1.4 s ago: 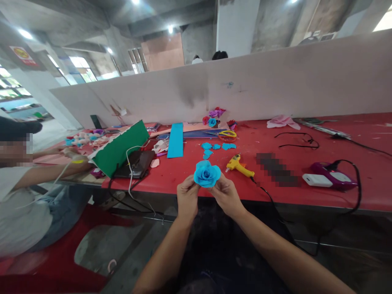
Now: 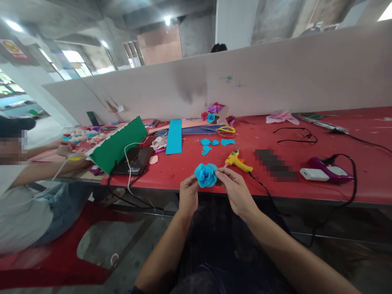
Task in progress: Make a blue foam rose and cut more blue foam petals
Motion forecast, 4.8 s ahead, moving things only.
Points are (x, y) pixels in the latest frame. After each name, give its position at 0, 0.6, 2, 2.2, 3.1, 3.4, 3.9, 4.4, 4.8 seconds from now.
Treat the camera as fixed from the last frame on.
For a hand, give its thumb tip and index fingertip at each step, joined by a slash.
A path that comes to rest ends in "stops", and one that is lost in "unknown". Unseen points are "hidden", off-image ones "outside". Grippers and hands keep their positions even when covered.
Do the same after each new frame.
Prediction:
blue foam rose: (206, 175) (204, 166) (218, 173) (219, 177) (217, 182) (216, 177) (216, 175) (205, 172) (200, 164)
left hand: (205, 179)/(205, 176) (210, 177)/(207, 175) (202, 173)/(204, 173) (204, 177)/(208, 176) (207, 179)/(210, 178) (200, 173)/(202, 176) (220, 184)/(220, 179) (205, 174)/(206, 170) (203, 169)/(204, 169)
right hand: (215, 170)/(212, 173) (211, 178)/(212, 174) (217, 182)/(215, 180) (218, 183)/(215, 180) (217, 187)/(213, 183) (217, 185)/(214, 182) (220, 182)/(216, 181) (212, 174)/(206, 175) (210, 173)/(206, 175)

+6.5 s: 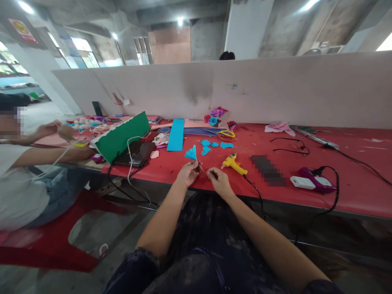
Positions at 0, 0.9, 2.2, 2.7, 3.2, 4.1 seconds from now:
right hand: (207, 172)/(207, 176) (215, 168)/(216, 172) unknown

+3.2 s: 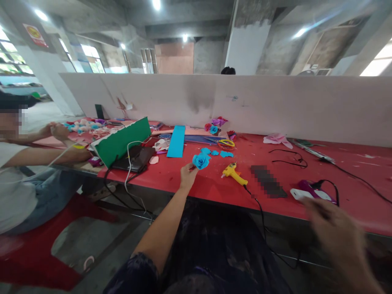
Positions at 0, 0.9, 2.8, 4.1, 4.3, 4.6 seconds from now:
left hand: (201, 166)/(200, 167) (195, 170)/(196, 169) (193, 171)/(192, 170) (195, 170)/(194, 171) stops
right hand: (297, 200)/(300, 205) (203, 171)/(200, 172) (200, 171)/(203, 174) (196, 174)/(194, 173) (197, 174)/(194, 172) (197, 171)/(196, 170)

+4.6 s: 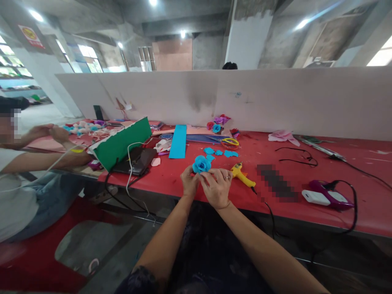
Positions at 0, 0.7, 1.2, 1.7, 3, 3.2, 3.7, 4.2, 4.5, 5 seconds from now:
blue foam rose: (201, 166) (202, 165) (208, 173) (221, 172) (220, 179) (220, 180) (222, 181) (220, 180) (200, 164) (202, 160)
left hand: (200, 172)/(199, 175) (201, 174)/(202, 174) (212, 178)/(212, 176) (213, 179)/(211, 173) (215, 183)/(212, 185) (214, 186)/(213, 189) (214, 182)/(218, 182) (214, 178)/(213, 183) (196, 166)/(199, 169) (203, 167)/(204, 168)
right hand: (202, 175)/(201, 174) (204, 176)/(201, 171) (219, 187)/(217, 182) (220, 182)/(217, 183) (221, 184)/(217, 186) (221, 183)/(218, 188) (222, 184)/(220, 190) (220, 182)/(219, 182) (220, 184)/(217, 183) (217, 182)/(213, 178)

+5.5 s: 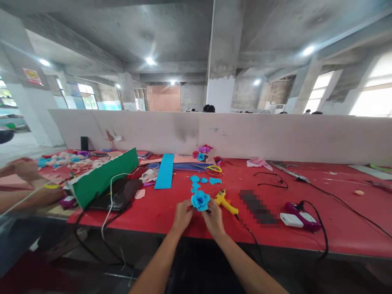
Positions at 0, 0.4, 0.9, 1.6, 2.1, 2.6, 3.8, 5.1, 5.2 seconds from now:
blue foam rose: (200, 201) (206, 207) (202, 204) (201, 206) (200, 206) (200, 208) (191, 192) (192, 191) (194, 192)
left hand: (196, 205)/(199, 210) (188, 200)/(190, 202) (186, 202)/(185, 203) (189, 206)/(190, 216) (192, 197)/(194, 201) (201, 198)/(200, 200) (199, 200)/(198, 198) (198, 199)/(200, 201) (199, 200)/(201, 200)

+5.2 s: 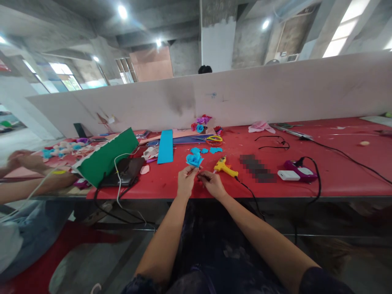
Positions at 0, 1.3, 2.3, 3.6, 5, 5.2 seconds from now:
blue foam rose: (194, 161) (199, 170) (192, 161) stops

